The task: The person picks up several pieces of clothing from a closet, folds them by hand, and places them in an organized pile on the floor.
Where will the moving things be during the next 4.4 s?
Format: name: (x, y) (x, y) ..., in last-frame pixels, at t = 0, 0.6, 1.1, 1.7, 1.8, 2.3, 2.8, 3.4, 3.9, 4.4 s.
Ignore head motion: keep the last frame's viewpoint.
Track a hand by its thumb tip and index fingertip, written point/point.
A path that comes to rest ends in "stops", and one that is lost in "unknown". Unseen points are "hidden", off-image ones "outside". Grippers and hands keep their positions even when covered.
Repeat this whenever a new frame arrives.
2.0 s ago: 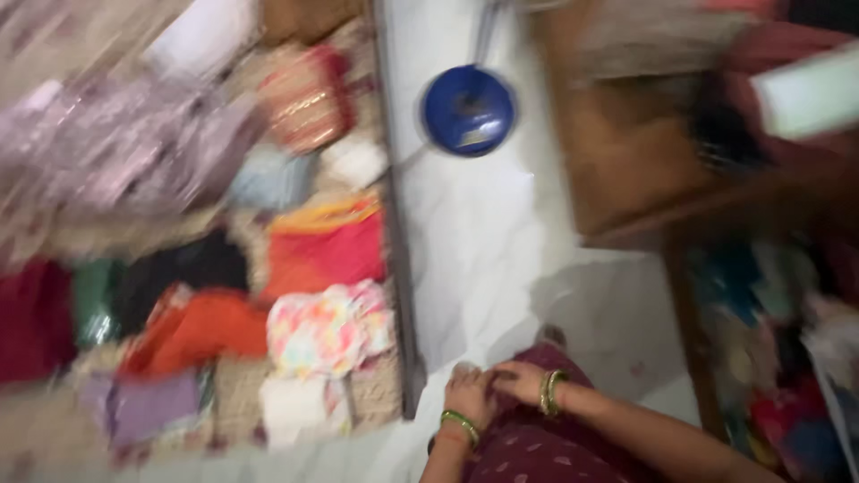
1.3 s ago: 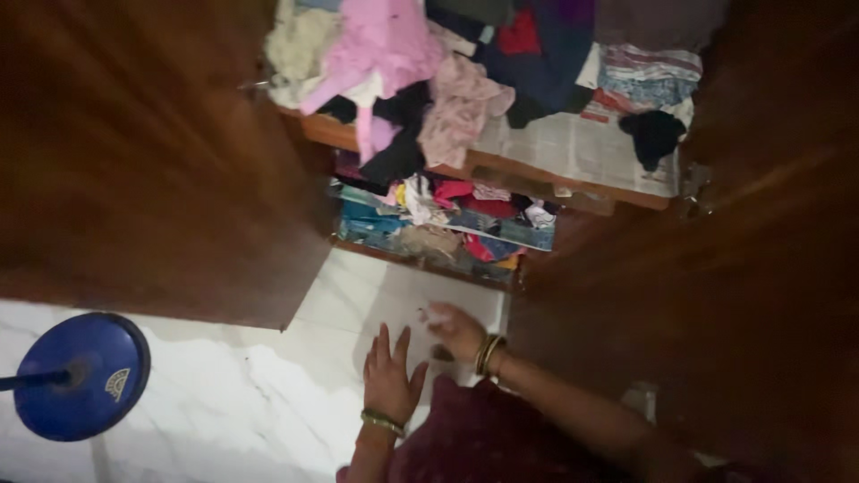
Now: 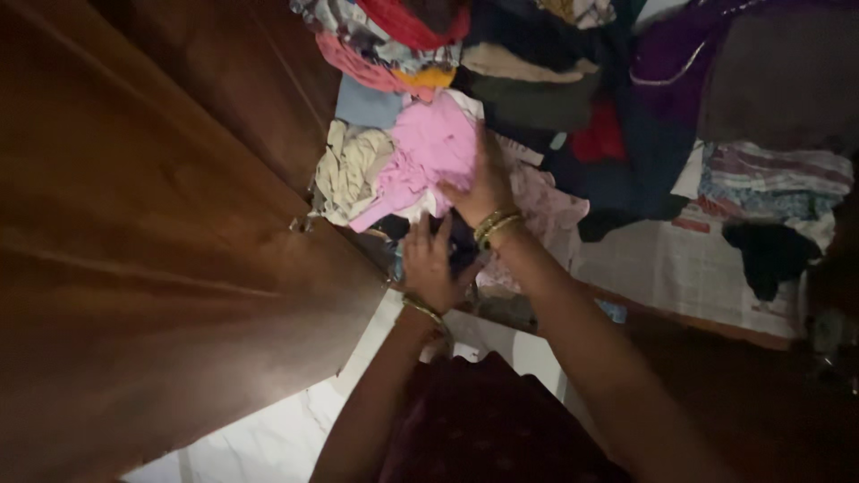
black bra: (454, 241) (438, 234) (433, 245) (478, 231) (451, 283) (362, 313) (376, 361) (316, 451) outside outside
pink garment with white lining: (427, 150) (418, 148) (393, 171) (396, 194) (402, 198) (476, 175) (438, 156) stops
purple garment with dark trim: hidden (463, 213) (467, 157) (473, 161) (476, 165) (470, 251) (428, 222) (428, 222) (428, 222) hidden
left hand: (480, 262)/(444, 214) (408, 219)/(413, 205) (396, 195)/(400, 179) (436, 245)/(437, 232) (429, 279)/(437, 268) (300, 323)/(328, 295) (359, 356)/(365, 342) outside outside outside
right hand: (446, 182)/(481, 123) (478, 221)/(490, 179) (463, 246)/(478, 201) (393, 237)/(378, 171) (398, 227)/(387, 175) (487, 198)/(479, 146) (388, 328)/(384, 324) (328, 395)/(310, 397) outside outside

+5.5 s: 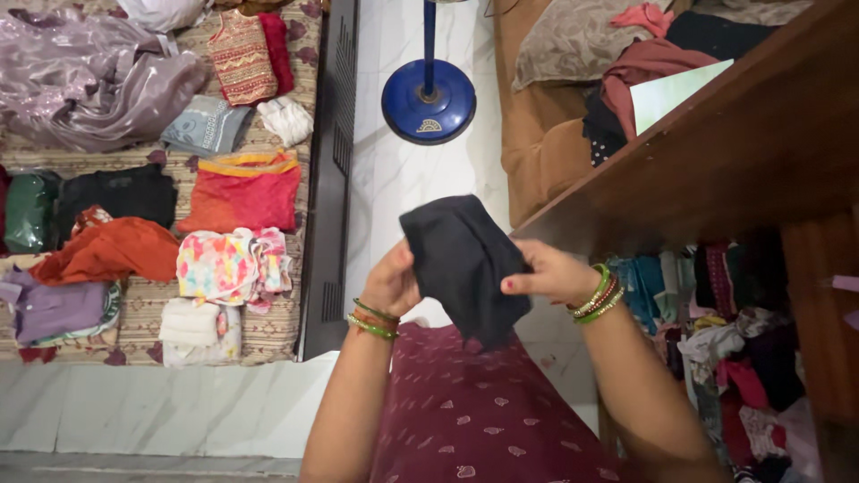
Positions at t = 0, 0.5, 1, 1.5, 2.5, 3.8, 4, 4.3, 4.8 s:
black bra: (464, 266) (443, 256) (430, 224) (378, 222) (421, 216) (424, 224) (424, 219) (418, 217) (420, 234)
left hand: (406, 250)/(443, 232) (391, 228)/(408, 225) (404, 268)/(420, 227) (353, 231)/(358, 204) (368, 212)/(366, 199) (401, 245)/(390, 215) (369, 243)/(377, 213) (364, 253)/(385, 210) (404, 275)/(401, 223)
right hand: (504, 287)/(478, 261) (524, 260)/(497, 260) (509, 166)/(495, 184) (497, 225)/(492, 227) (553, 185)/(545, 188) (547, 203)/(528, 177) (490, 223)/(489, 186) (455, 237)/(476, 170) (432, 259)/(422, 193)

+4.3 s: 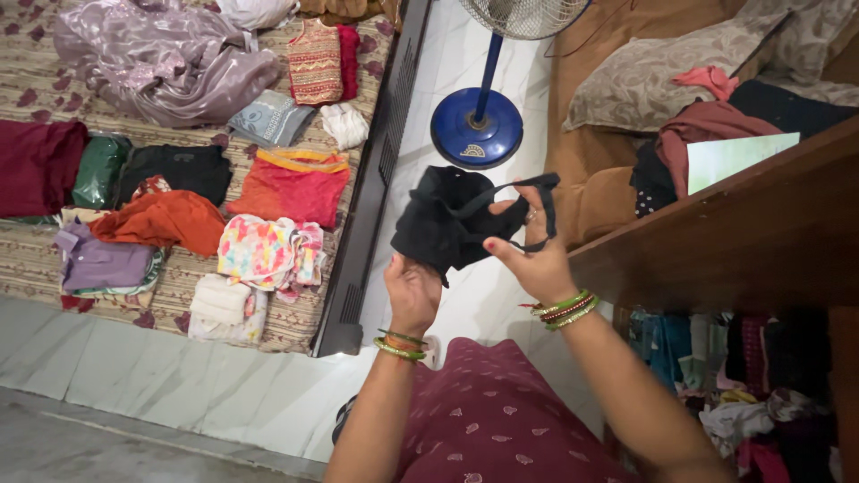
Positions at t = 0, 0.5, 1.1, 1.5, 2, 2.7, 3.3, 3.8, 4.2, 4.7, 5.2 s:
black bra: (452, 221) (452, 238) (453, 239) (455, 247) (450, 256) (451, 278) (449, 273) (452, 281) (479, 316) (461, 325) (357, 312)
left hand: (395, 247)/(421, 211) (429, 275)/(434, 224) (431, 252)/(412, 250) (415, 239)/(443, 220) (448, 266)/(453, 243) (447, 271)/(461, 262) (450, 276)/(464, 265) (446, 279)/(457, 267) (460, 314)/(461, 281) (439, 320)/(444, 299) (326, 324)/(321, 298)
right hand: (486, 245)/(516, 184) (459, 263)/(461, 199) (471, 268)/(477, 199) (470, 260)/(480, 196) (464, 272)/(490, 194) (477, 280)/(466, 278) (460, 298)/(454, 285) (489, 334)/(472, 311) (494, 305)/(488, 290) (470, 315)/(467, 302) (413, 277)/(414, 253)

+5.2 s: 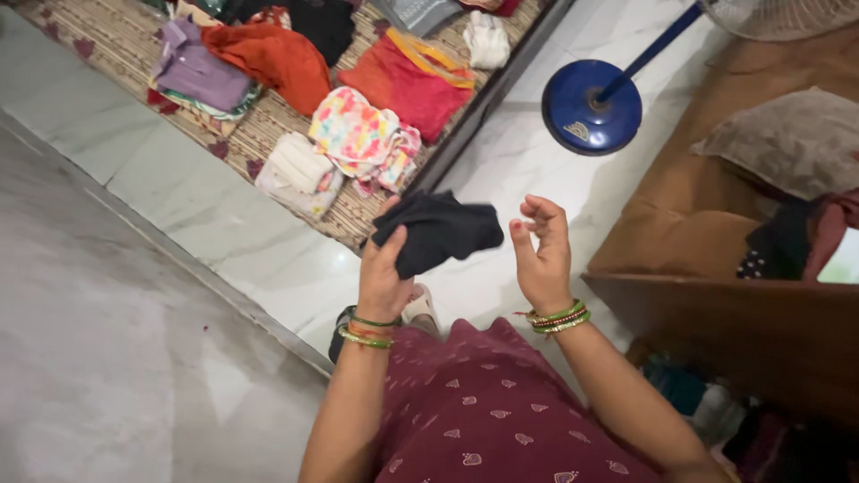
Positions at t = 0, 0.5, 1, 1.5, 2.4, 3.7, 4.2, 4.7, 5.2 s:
black bra: (435, 232) (384, 238) (392, 227) (492, 155) (376, 147) (324, 98) (351, 114) (361, 118) (366, 93)
left hand: (402, 229)/(404, 201) (359, 229)/(365, 226) (347, 212)/(361, 217) (436, 154)/(446, 165) (373, 175)/(381, 175) (370, 123)/(350, 115) (399, 144)/(369, 138) (402, 145)/(376, 138) (495, 168)/(466, 165)
right hand: (509, 226)/(521, 202) (419, 247)/(419, 226) (430, 253)/(428, 239) (532, 138)/(526, 143) (425, 117)/(425, 127) (366, 114)/(342, 101) (395, 139)/(371, 132) (405, 141)/(379, 132) (497, 165)/(475, 143)

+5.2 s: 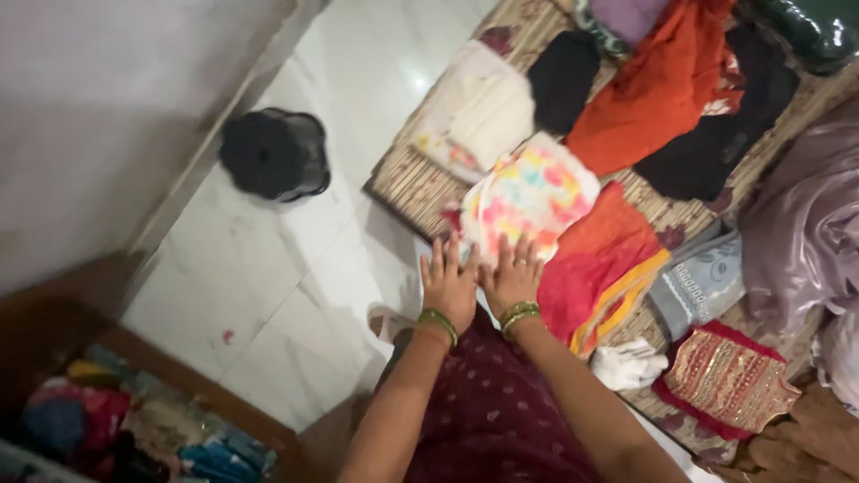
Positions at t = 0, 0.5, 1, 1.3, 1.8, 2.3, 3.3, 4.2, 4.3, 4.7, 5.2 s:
left hand: (476, 277)/(475, 241) (463, 408)/(425, 381) (404, 455)/(360, 455) outside outside outside outside outside outside outside outside
right hand: (482, 266)/(506, 233) (491, 414)/(471, 367) (455, 369)/(409, 361) (376, 430)/(345, 427) outside outside outside outside outside outside outside

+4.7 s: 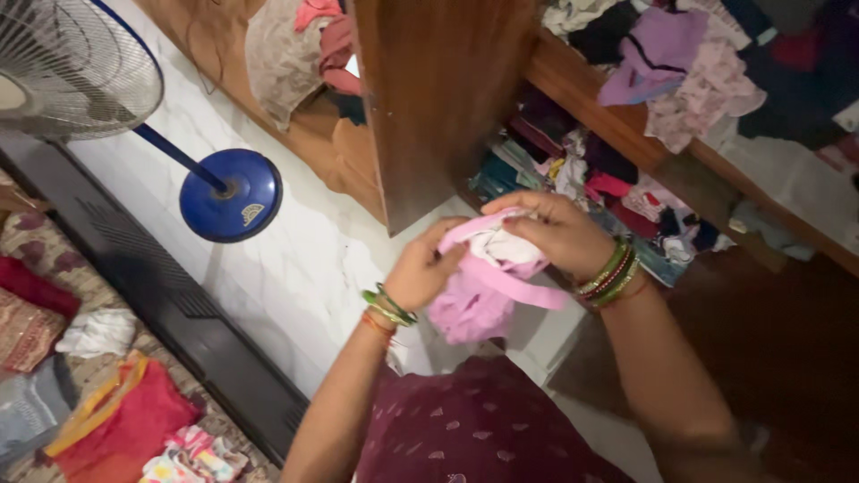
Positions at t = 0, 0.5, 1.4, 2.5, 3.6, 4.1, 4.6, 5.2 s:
pink garment with white lining: (486, 275) (515, 268) (505, 257) (461, 240) (377, 282) (468, 325) (466, 292) (473, 227)
left hand: (468, 251)/(470, 223) (429, 204)/(446, 204) (388, 191)/(391, 181) (430, 147)/(448, 153) (301, 197)/(284, 166) (475, 276)/(471, 260) (457, 259)/(461, 251) (274, 171)/(297, 157)
right hand: (508, 228)/(490, 216) (563, 229)/(554, 209) (577, 254)/(565, 231) (461, 313)/(479, 261) (485, 251)/(484, 253) (495, 247)/(491, 245) (493, 257)/(487, 243) (626, 211)/(603, 195)

